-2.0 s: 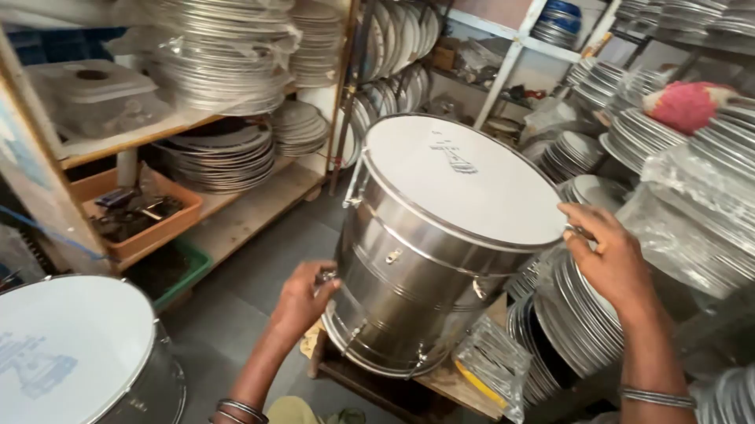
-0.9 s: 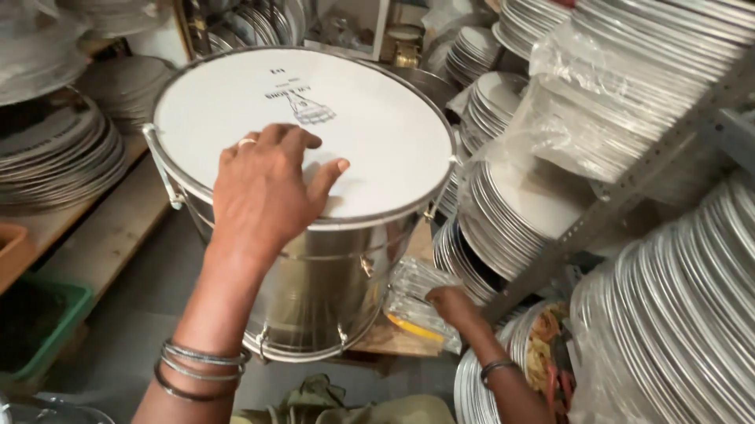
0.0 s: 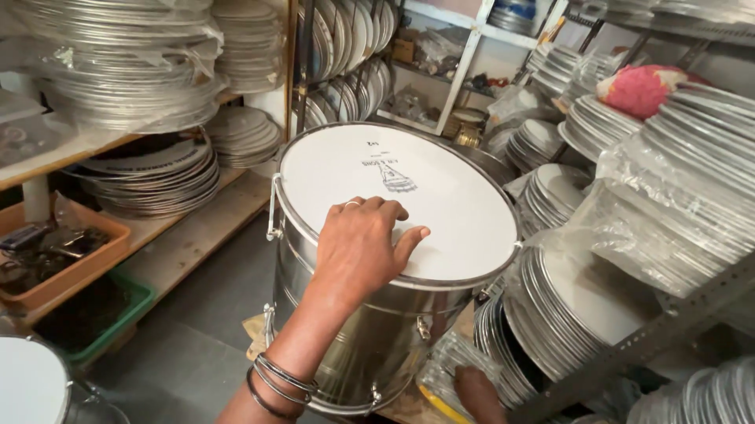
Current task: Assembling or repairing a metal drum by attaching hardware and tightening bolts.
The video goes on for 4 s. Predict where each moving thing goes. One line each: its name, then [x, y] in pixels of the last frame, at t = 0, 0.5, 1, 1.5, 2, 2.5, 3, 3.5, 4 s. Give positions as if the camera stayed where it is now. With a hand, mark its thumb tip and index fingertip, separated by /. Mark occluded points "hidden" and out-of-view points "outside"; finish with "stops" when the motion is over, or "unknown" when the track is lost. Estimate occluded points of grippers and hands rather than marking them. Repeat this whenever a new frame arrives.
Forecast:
steel drum with white head: [389, 259] [380, 258] [370, 268] [375, 273] stops
hooked metal tension rod: hidden hidden [451, 353] [400, 384] [372, 366] [363, 362] [371, 343] [372, 347] [376, 350]
small metal nut: hidden hidden hidden outside [387, 417] [391, 397] stops
left hand: [426, 231]/[399, 218] [415, 232]/[395, 221] [411, 235]/[397, 223] [394, 372]/[416, 356] [368, 360]/[382, 345] [383, 369]/[396, 342] [380, 356]/[378, 339] [387, 362]/[383, 349] [387, 363]/[393, 329]
right hand: [456, 380]/[459, 378] [490, 343]/[490, 340] [464, 371]/[456, 360] [410, 386]/[397, 379] [386, 423]/[363, 419] [389, 406]/[378, 411] [380, 409]/[378, 410] [389, 408]/[379, 416] [392, 407]/[382, 417]

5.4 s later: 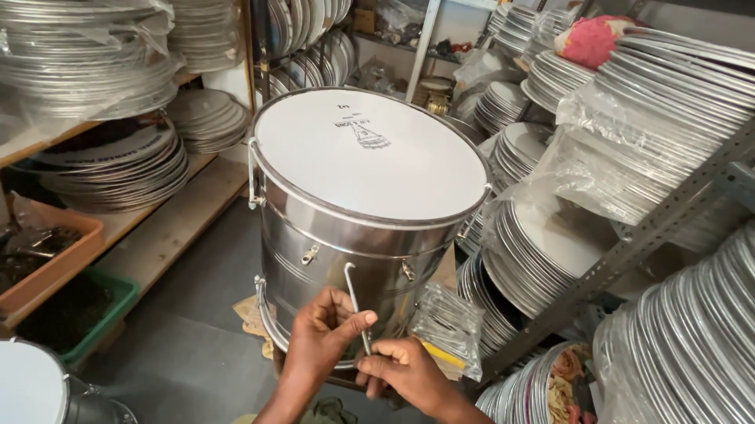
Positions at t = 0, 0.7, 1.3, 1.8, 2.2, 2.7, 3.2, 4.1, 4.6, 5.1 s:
hooked metal tension rod: [356, 309] [342, 298] [410, 307] [412, 278] [432, 266] [418, 250] [414, 253] [415, 247] [415, 249] [412, 253]
small metal nut: [368, 355] [370, 355] hidden hidden hidden hidden [443, 278] [405, 332] [412, 301] [403, 291]
left hand: [363, 319]/[354, 313] [351, 298]/[350, 287] [400, 311]/[396, 285] [429, 226]/[420, 215] [423, 201]/[411, 206] [438, 218]/[421, 202] [435, 220]/[415, 209] [432, 228]/[417, 218] stops
right hand: [364, 364]/[363, 374] [370, 367]/[365, 368] [415, 335]/[405, 337] [414, 303]/[411, 303] [428, 296]/[429, 299] [412, 275]/[410, 269] [410, 272]/[416, 271] [406, 336]/[399, 331] [418, 306]/[412, 298] [408, 299]/[404, 293]

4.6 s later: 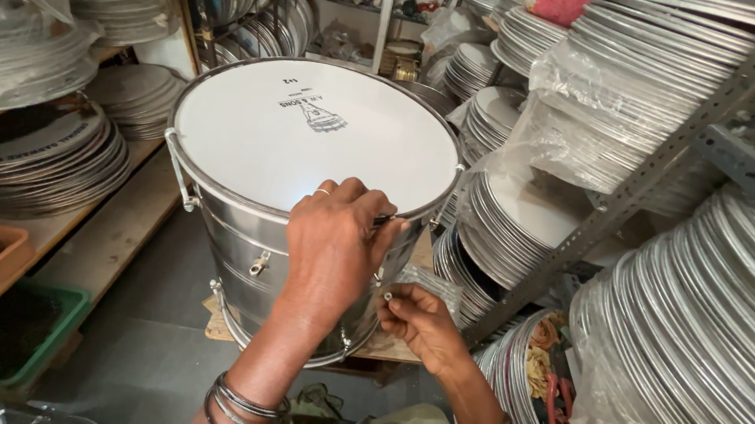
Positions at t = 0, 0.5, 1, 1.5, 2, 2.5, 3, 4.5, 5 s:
small metal nut: [388, 297] [378, 286] [375, 286] [372, 286] [372, 288] [371, 291] [371, 293] hidden hidden
right hand: [395, 302]/[388, 293] [384, 294]/[379, 288] [382, 294]/[376, 292] [366, 292]/[375, 286] [372, 296]/[376, 285] [373, 297]/[376, 286] [360, 303]/[406, 261] [379, 293]/[410, 259] [386, 293]/[418, 255]

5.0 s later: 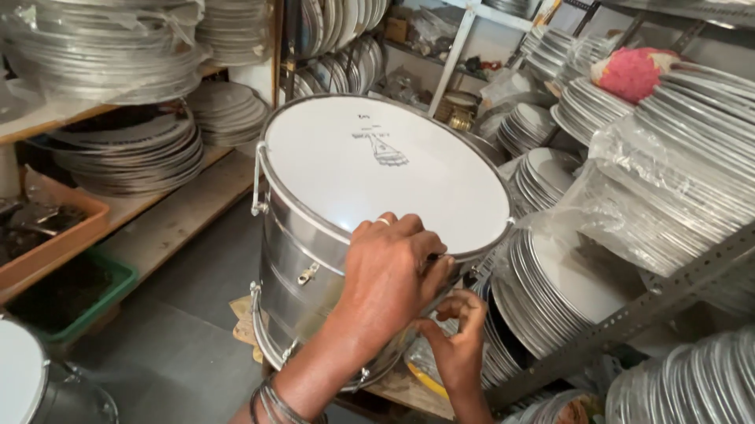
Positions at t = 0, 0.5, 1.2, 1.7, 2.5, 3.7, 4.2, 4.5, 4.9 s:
hooked metal tension rod: hidden hidden hidden hidden hidden hidden hidden [424, 289] [485, 245]
left hand: [445, 264]/[436, 255] [442, 262]/[430, 254] [446, 268]/[424, 256] [445, 265]/[426, 259] [446, 266]/[427, 255] [442, 276]/[425, 253] [445, 276]/[424, 255] [445, 278]/[428, 254] [214, 205]/[208, 190]
right hand: [415, 323]/[452, 291] [407, 320]/[412, 313] [409, 320]/[413, 314] [402, 323]/[415, 316] [407, 319]/[417, 325] [407, 320]/[413, 327] [408, 317]/[416, 325] [405, 321]/[411, 329] [448, 329]/[453, 305]

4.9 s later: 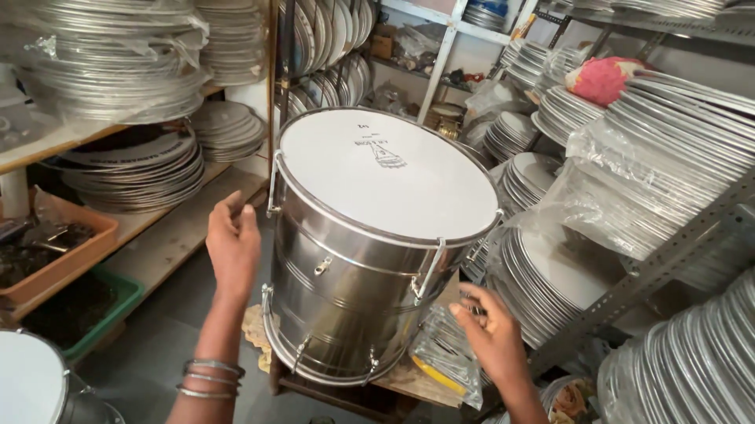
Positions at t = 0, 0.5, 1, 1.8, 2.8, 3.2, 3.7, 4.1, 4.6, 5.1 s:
steel drum with white head: [377, 241] [371, 238] [363, 234] [366, 232] [367, 237] [367, 237] [367, 237] [359, 241] [349, 241] [350, 238]
left hand: [247, 205]/[240, 193] [274, 209]/[273, 201] [271, 218]/[269, 209] [298, 263]/[288, 254] [269, 373]/[262, 354] [248, 392]/[240, 375] [252, 305]/[248, 287] [257, 295]/[255, 278] [259, 291]/[256, 286] [258, 311]/[255, 306]
right hand: [454, 311]/[456, 291] [409, 321]/[454, 265] [423, 309]/[459, 256] [451, 254]/[473, 224] [421, 328]/[416, 316] [424, 326]/[419, 316] [438, 318]/[467, 287] [402, 314]/[427, 271] [399, 287]/[414, 285] [435, 274]/[440, 270]

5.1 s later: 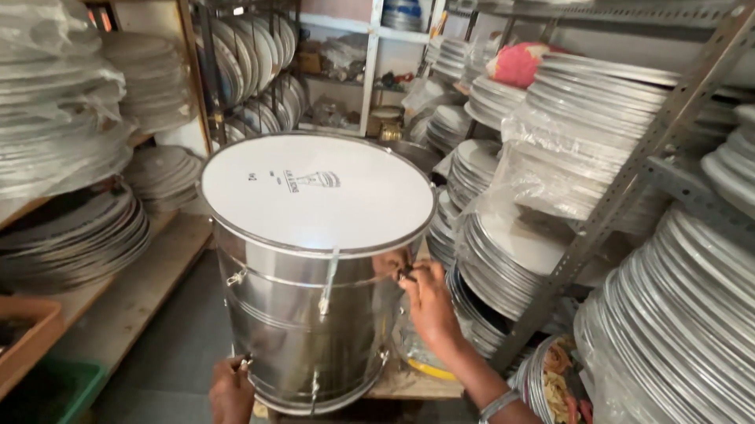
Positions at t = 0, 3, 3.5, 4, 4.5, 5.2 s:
hooked metal tension rod: hidden [448, 339] [382, 372] [352, 370] [358, 362] [360, 362]
right hand: [405, 281]/[409, 277] [471, 336]/[469, 336] [407, 368]/[401, 363] [380, 366]/[374, 354] [394, 355]/[384, 343] [397, 356]/[389, 342]

